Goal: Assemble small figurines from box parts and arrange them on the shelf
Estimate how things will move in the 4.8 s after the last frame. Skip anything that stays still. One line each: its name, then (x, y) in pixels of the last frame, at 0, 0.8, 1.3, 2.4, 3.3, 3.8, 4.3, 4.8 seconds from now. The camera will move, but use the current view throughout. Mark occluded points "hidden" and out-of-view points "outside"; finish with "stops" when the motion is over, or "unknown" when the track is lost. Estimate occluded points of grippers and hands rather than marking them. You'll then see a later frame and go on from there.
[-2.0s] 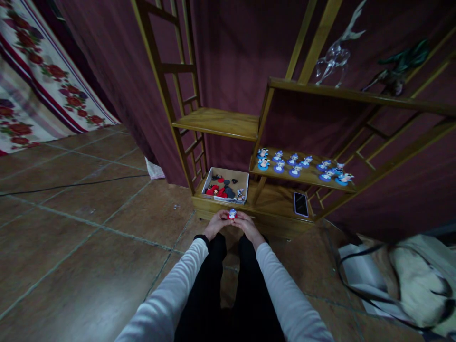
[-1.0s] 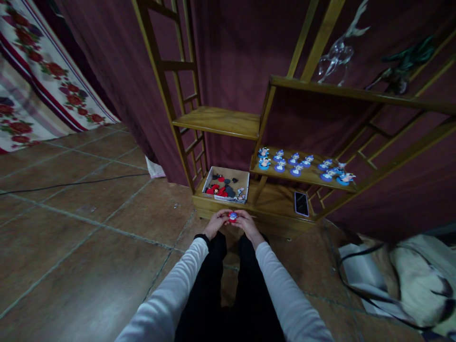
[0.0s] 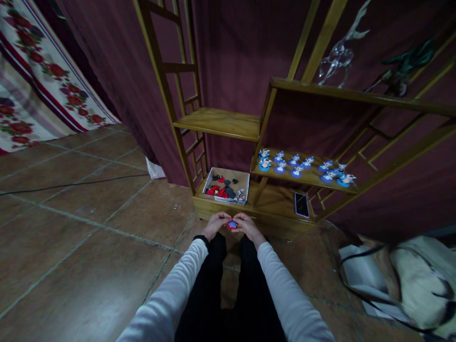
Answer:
small blue and white figurine with red base: (232, 224) (232, 218) (233, 215) (234, 217) (238, 216) stops

